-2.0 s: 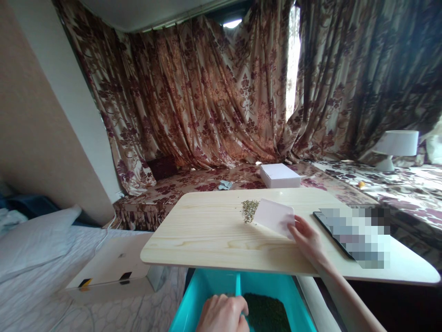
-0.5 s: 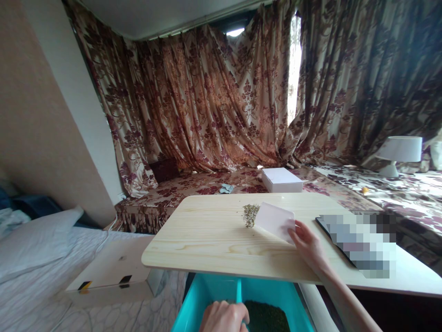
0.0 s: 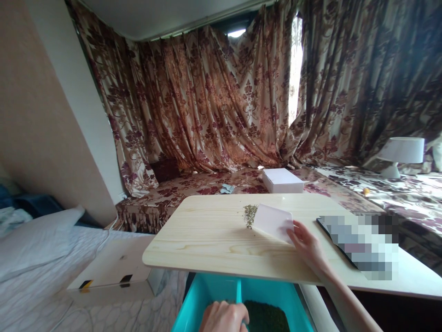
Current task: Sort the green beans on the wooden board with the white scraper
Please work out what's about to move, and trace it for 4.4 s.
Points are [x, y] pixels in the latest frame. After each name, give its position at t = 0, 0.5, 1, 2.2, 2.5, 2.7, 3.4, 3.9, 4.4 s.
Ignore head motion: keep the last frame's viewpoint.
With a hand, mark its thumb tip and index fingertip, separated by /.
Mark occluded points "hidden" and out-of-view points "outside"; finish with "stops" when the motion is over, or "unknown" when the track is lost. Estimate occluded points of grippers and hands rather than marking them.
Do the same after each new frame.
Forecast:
white plastic scraper: [273, 222] [270, 223] [272, 224] [269, 223] [268, 225] [272, 224] [256, 251] [289, 220] [280, 222]
teal divided plastic bin: [240, 312] [238, 313] [237, 312] [236, 314] [235, 311] [231, 308] [222, 306] [244, 311] [242, 313]
left hand: [237, 324]/[247, 321] [237, 323]/[246, 319] [236, 322]/[245, 319] [235, 323]/[244, 320] [233, 321]/[242, 317] [229, 320]/[238, 314] [218, 315]/[229, 309] [240, 325]/[251, 322] [240, 325]/[249, 323]
right hand: [285, 228]/[286, 223] [282, 226]/[281, 222] [283, 228]/[284, 223] [282, 227]/[281, 222] [282, 227]/[281, 224] [283, 228]/[284, 225] [271, 251]/[267, 249] [303, 224]/[302, 221] [291, 226]/[290, 222]

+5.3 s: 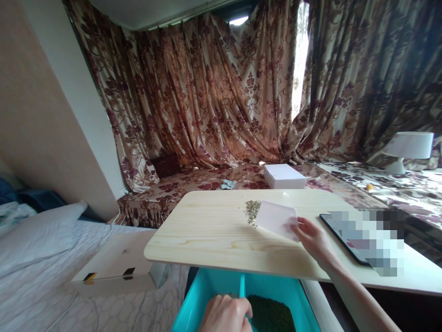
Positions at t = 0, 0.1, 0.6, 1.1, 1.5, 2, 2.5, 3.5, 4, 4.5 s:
white plastic scraper: [278, 219] [282, 221] [280, 222] [277, 222] [274, 222] [271, 224] [273, 228] [250, 232] [296, 217] [285, 219]
teal divided plastic bin: [243, 307] [243, 309] [243, 311] [243, 315] [241, 315] [239, 317] [225, 313] [213, 312] [254, 319] [252, 319]
left hand: [241, 319]/[250, 315] [240, 320]/[250, 316] [240, 319]/[251, 316] [240, 319]/[251, 318] [239, 317]/[249, 316] [235, 315]/[246, 314] [222, 307]/[231, 305] [210, 305]/[220, 303] [251, 322]/[261, 324] [250, 320]/[261, 320]
right hand: [291, 224]/[290, 220] [294, 225]/[294, 221] [293, 226]/[292, 222] [290, 225]/[289, 222] [288, 227]/[288, 223] [284, 227]/[285, 227] [285, 230]/[286, 229] [260, 232]/[262, 233] [308, 223]/[309, 219] [297, 223]/[296, 219]

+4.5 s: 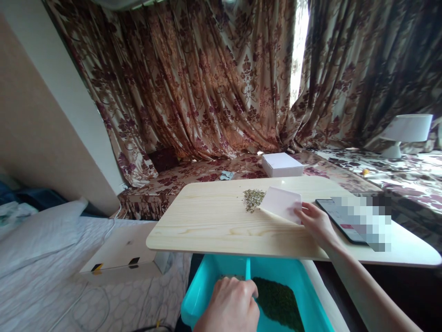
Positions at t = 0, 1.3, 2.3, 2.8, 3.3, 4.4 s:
white plastic scraper: [282, 205] [275, 203] [271, 207] [268, 208] stops
teal divided plastic bin: [250, 295] [247, 292] [243, 288] [229, 289] [228, 290] [225, 289]
left hand: [248, 296]/[258, 296] [246, 296]/[256, 296] [240, 294]/[251, 293] [226, 290]/[237, 288] [225, 292]/[236, 290] [221, 289]/[232, 287]
right hand: [293, 207]/[293, 204] [287, 206]/[287, 203] [283, 210]/[283, 207] [280, 209]/[281, 207] stops

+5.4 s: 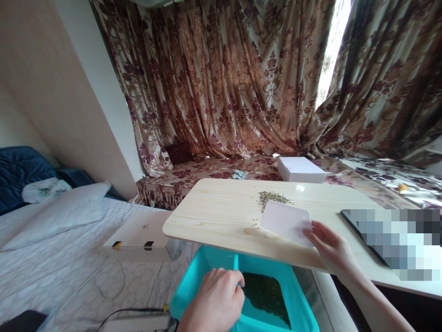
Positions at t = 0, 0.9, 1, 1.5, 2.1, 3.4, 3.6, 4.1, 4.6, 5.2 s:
white plastic scraper: [287, 223] [280, 228] [277, 237] [282, 219] [269, 233] [296, 216] [313, 212] [313, 210] [306, 211] [300, 211]
teal divided plastic bin: [236, 288] [235, 287] [235, 287] [236, 284] [234, 285] [240, 289] [256, 294] [260, 296] stops
left hand: [234, 285]/[244, 285] [233, 284]/[242, 284] [233, 283]/[242, 283] [233, 283]/[243, 283] [231, 281]/[241, 283] [237, 289]/[247, 289] [253, 301]/[263, 301] [259, 305]/[268, 303] stops
right hand: [301, 227]/[304, 224] [294, 229]/[294, 228] [295, 235]/[290, 234] [296, 222]/[296, 221] [285, 231]/[282, 231] [312, 222]/[311, 219] [325, 220]/[326, 217] [324, 217]/[325, 214] [318, 216]/[319, 214] [313, 217]/[314, 215]

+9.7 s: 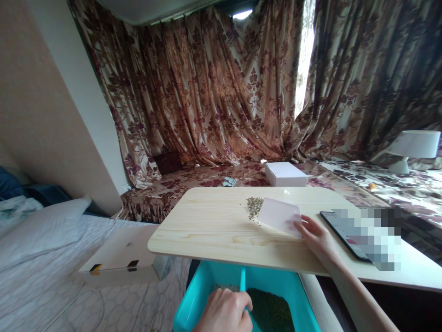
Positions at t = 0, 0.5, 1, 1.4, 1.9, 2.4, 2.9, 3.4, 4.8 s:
teal divided plastic bin: [243, 302] [243, 304] [243, 305] [242, 297] [241, 299] [241, 302] [240, 303] [239, 303] [235, 293]
left hand: [241, 312]/[251, 308] [240, 312]/[251, 308] [241, 313]/[251, 309] [239, 312]/[249, 307] [238, 311]/[248, 306] [239, 311]/[249, 307] [238, 309]/[248, 306] [238, 308]/[247, 304] [234, 307]/[244, 302]

